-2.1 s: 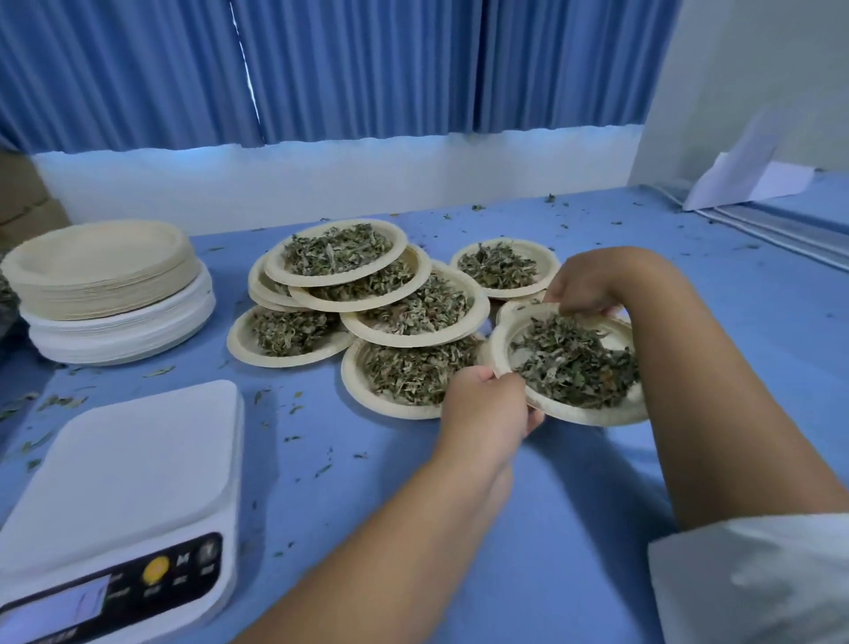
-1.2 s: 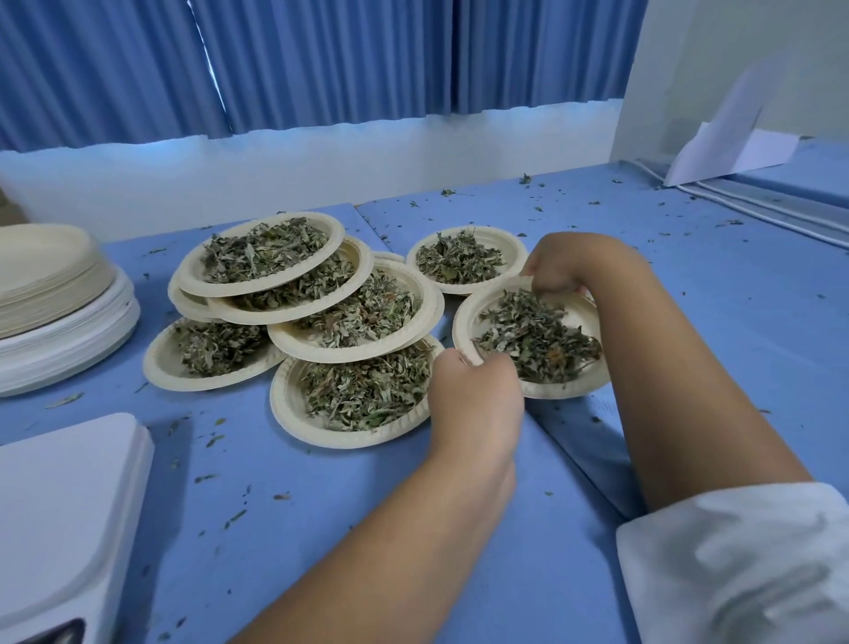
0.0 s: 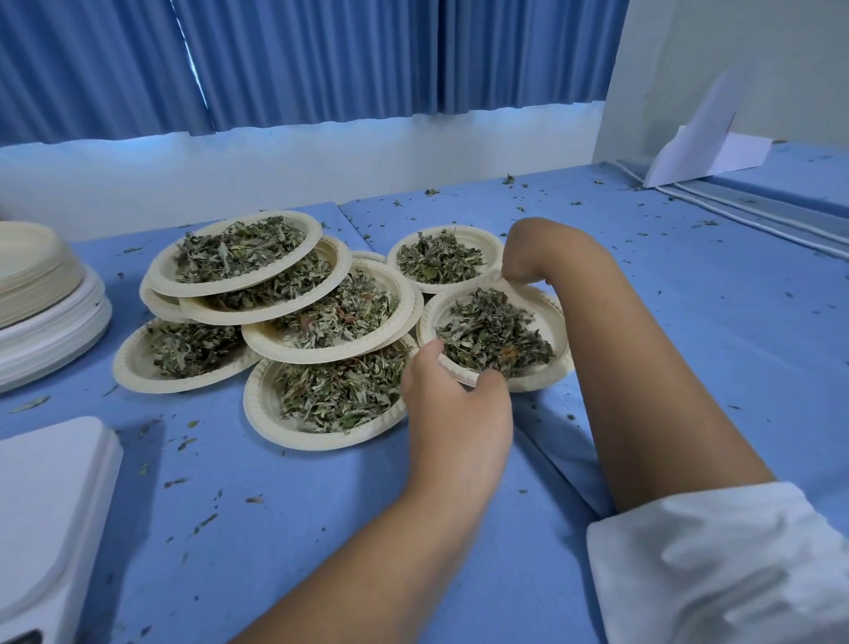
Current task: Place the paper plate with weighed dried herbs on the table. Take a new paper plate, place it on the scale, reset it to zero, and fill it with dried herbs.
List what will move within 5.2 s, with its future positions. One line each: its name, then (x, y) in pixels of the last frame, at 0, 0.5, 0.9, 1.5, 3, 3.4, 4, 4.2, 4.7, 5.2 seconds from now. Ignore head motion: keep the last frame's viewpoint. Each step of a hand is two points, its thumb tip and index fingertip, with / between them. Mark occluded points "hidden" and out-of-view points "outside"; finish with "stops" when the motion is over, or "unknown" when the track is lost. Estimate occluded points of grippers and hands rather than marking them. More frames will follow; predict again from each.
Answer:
beige paper plate: (8, 258) (8, 258) (8, 258) (8, 258) outside (29, 421) (16, 506) (12, 508) outside outside
left hand: (489, 375)/(449, 329) (442, 375)/(445, 345) (222, 401)/(246, 365) outside outside outside outside outside outside outside
right hand: (528, 264)/(522, 265) (432, 257)/(436, 263) (199, 309)/(200, 306) outside outside (51, 372)/(35, 336) (72, 423)/(56, 412) (59, 421)/(57, 406) (48, 409)/(63, 384) (25, 370)/(30, 394)

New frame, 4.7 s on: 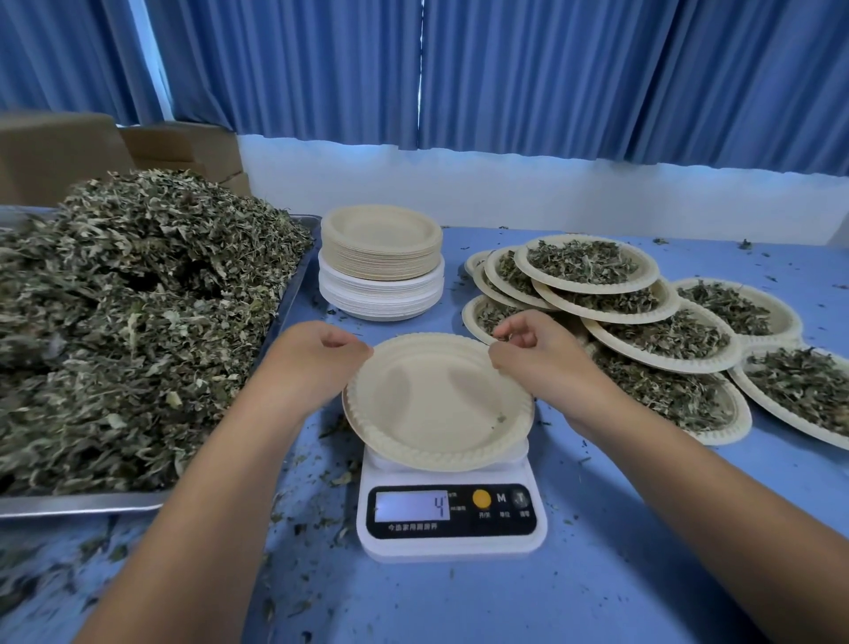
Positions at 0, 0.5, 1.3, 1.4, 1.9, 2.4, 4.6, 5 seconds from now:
handful of dried herbs: hidden hidden hidden hidden hidden hidden (220, 267) (334, 258)
left hand: (372, 340)/(374, 345) (359, 335)/(355, 340) (349, 319)/(362, 335) (351, 321)/(367, 334) (358, 321)/(371, 333) (357, 314)/(366, 329) (262, 326)/(303, 291) (298, 318)/(342, 298)
right hand: (489, 345)/(490, 330) (509, 316)/(501, 332) (535, 446)/(519, 487) (531, 449)/(525, 491) (524, 450)/(535, 494) (542, 374)/(535, 431) (236, 271)/(224, 261) (346, 267)/(331, 253)

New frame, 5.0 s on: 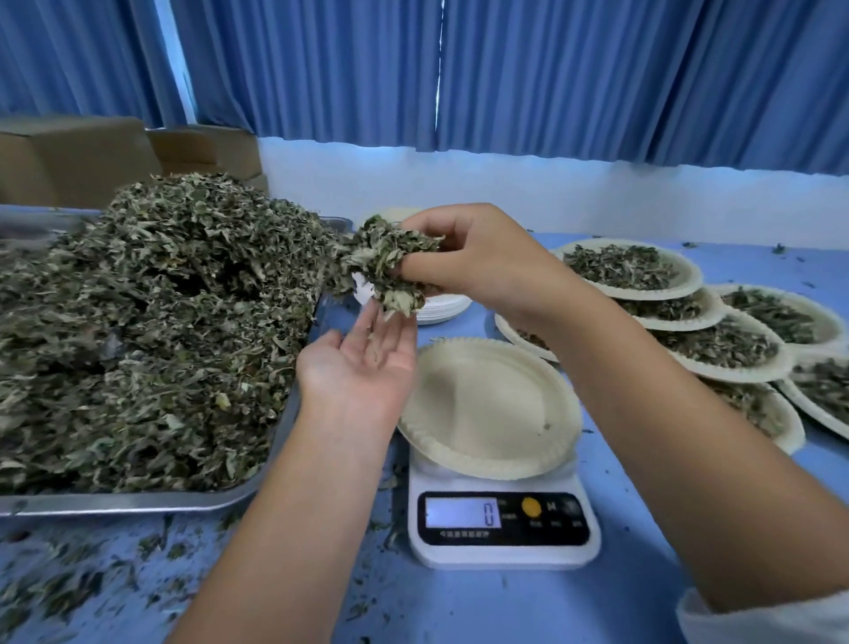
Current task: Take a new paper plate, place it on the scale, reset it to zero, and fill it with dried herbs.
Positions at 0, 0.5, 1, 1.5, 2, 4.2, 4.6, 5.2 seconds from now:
handful of dried herbs: (387, 263) (467, 277) (488, 340) (488, 400) (487, 409) stops
pinch of dried herbs: hidden hidden hidden hidden hidden (212, 335) (281, 278) (453, 316)
left hand: (344, 322)/(389, 302) (382, 311)/(434, 304) (429, 280)/(457, 299) (464, 311)/(471, 297) (436, 301)/(463, 299) unknown
right hand: (397, 271)/(384, 258) (482, 282)/(473, 270) (498, 343)/(487, 335) (493, 366)/(479, 351) (474, 383)/(466, 378) (224, 326)/(204, 315) (289, 276)/(275, 256) (458, 315)/(445, 295)

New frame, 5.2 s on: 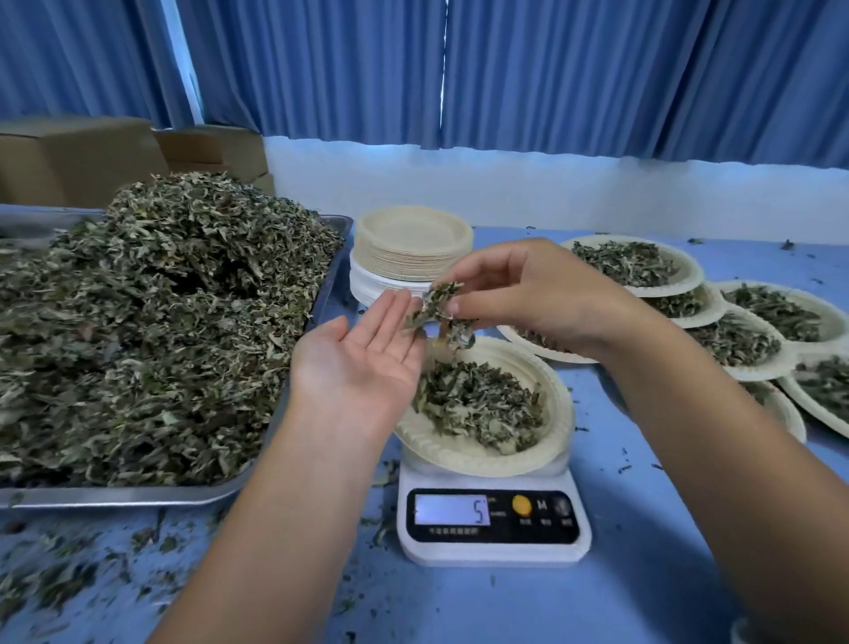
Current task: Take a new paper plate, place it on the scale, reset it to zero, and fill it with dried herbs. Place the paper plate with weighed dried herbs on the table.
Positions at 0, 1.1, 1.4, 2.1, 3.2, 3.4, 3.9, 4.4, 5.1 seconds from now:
beige paper plate: (480, 405) (480, 405) (480, 405) (480, 405) (557, 359) (638, 360) outside outside outside
handful of dried herbs: (480, 404) (480, 404) (480, 404) (480, 404) (558, 358) (641, 359) outside outside outside
pinch of dried herbs: (443, 313) (462, 388) (465, 379) (465, 379) hidden hidden hidden hidden hidden
left hand: (355, 314)/(410, 295) (332, 323)/(384, 303) (333, 323)/(384, 304) (340, 323)/(382, 306) (466, 342)/(480, 340) (549, 351)/(555, 348) (771, 348)/(811, 341) (848, 349)/outside outside
right hand: (449, 312)/(436, 292) (460, 384)/(452, 379) (456, 339)/(444, 343) (463, 320)/(456, 316) (595, 315)/(577, 319) (645, 308)/(618, 302) outside/(832, 319) outside outside

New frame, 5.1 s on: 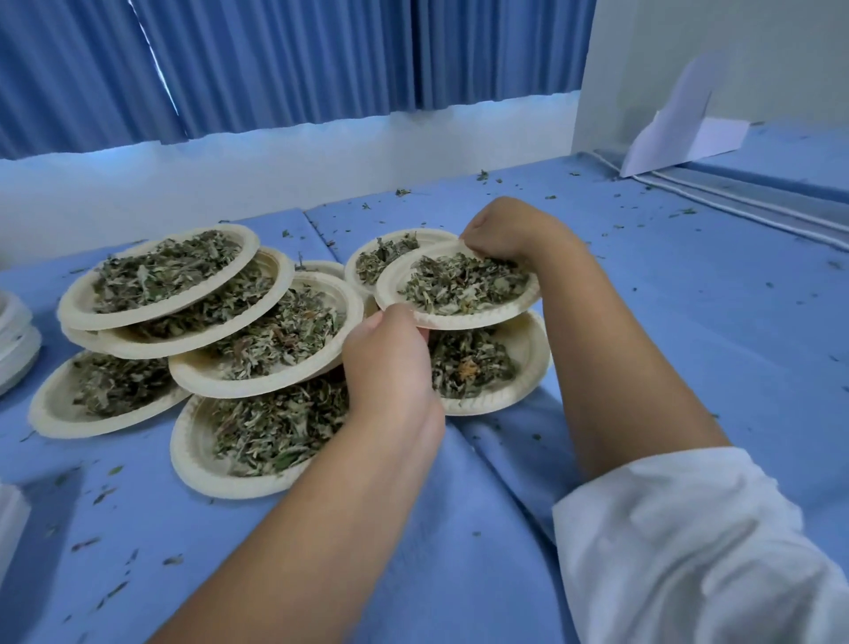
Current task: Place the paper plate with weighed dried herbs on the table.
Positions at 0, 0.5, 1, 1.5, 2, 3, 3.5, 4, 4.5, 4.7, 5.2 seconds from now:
beige paper plate: (458, 284) (432, 276) (426, 283) (427, 282) (421, 279) stops
handful of dried herbs: (460, 284) (433, 276) (429, 283) (430, 282) (422, 279) stops
left hand: (411, 316)/(413, 309) (424, 310)/(423, 297) (417, 309)/(411, 303) (415, 312)/(411, 308) (382, 339)/(380, 324) outside outside outside outside outside outside
right hand: (481, 238)/(482, 246) (482, 248)/(479, 234) (479, 252)/(480, 247) (473, 249)/(478, 238) (388, 215)/(397, 220) outside outside outside outside outside outside

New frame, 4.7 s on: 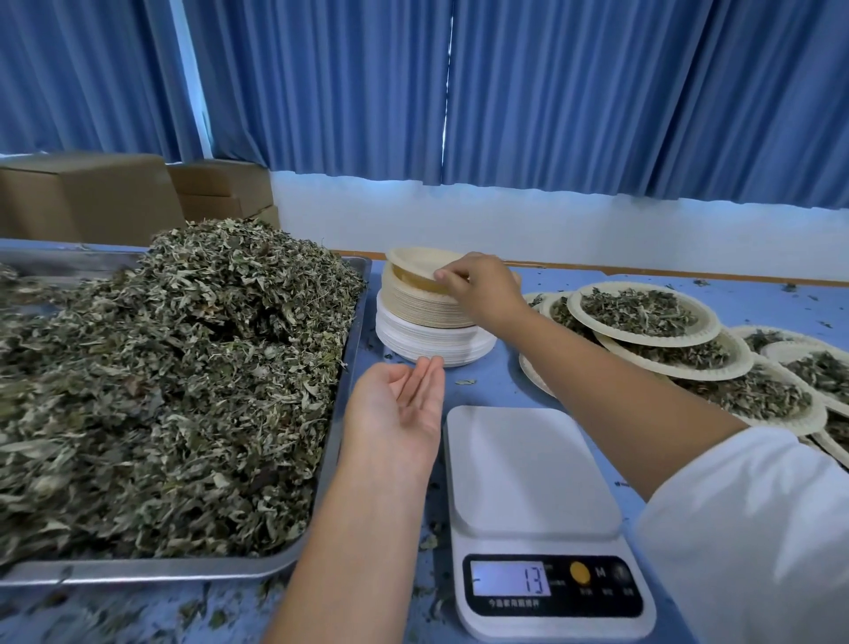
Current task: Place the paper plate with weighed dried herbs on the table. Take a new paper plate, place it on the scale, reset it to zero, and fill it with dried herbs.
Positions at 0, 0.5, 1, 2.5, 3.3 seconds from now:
beige paper plate: (438, 267) (439, 269) (476, 355) (517, 452) (522, 460)
left hand: (416, 369)/(427, 357) (414, 353)/(426, 349) (433, 359)/(435, 353) (424, 369)/(414, 399) (423, 379)/(425, 411)
right hand: (441, 270)/(444, 289) (442, 278)/(431, 285) (497, 400)/(485, 398) (574, 405)/(548, 377) (575, 387)/(555, 368)

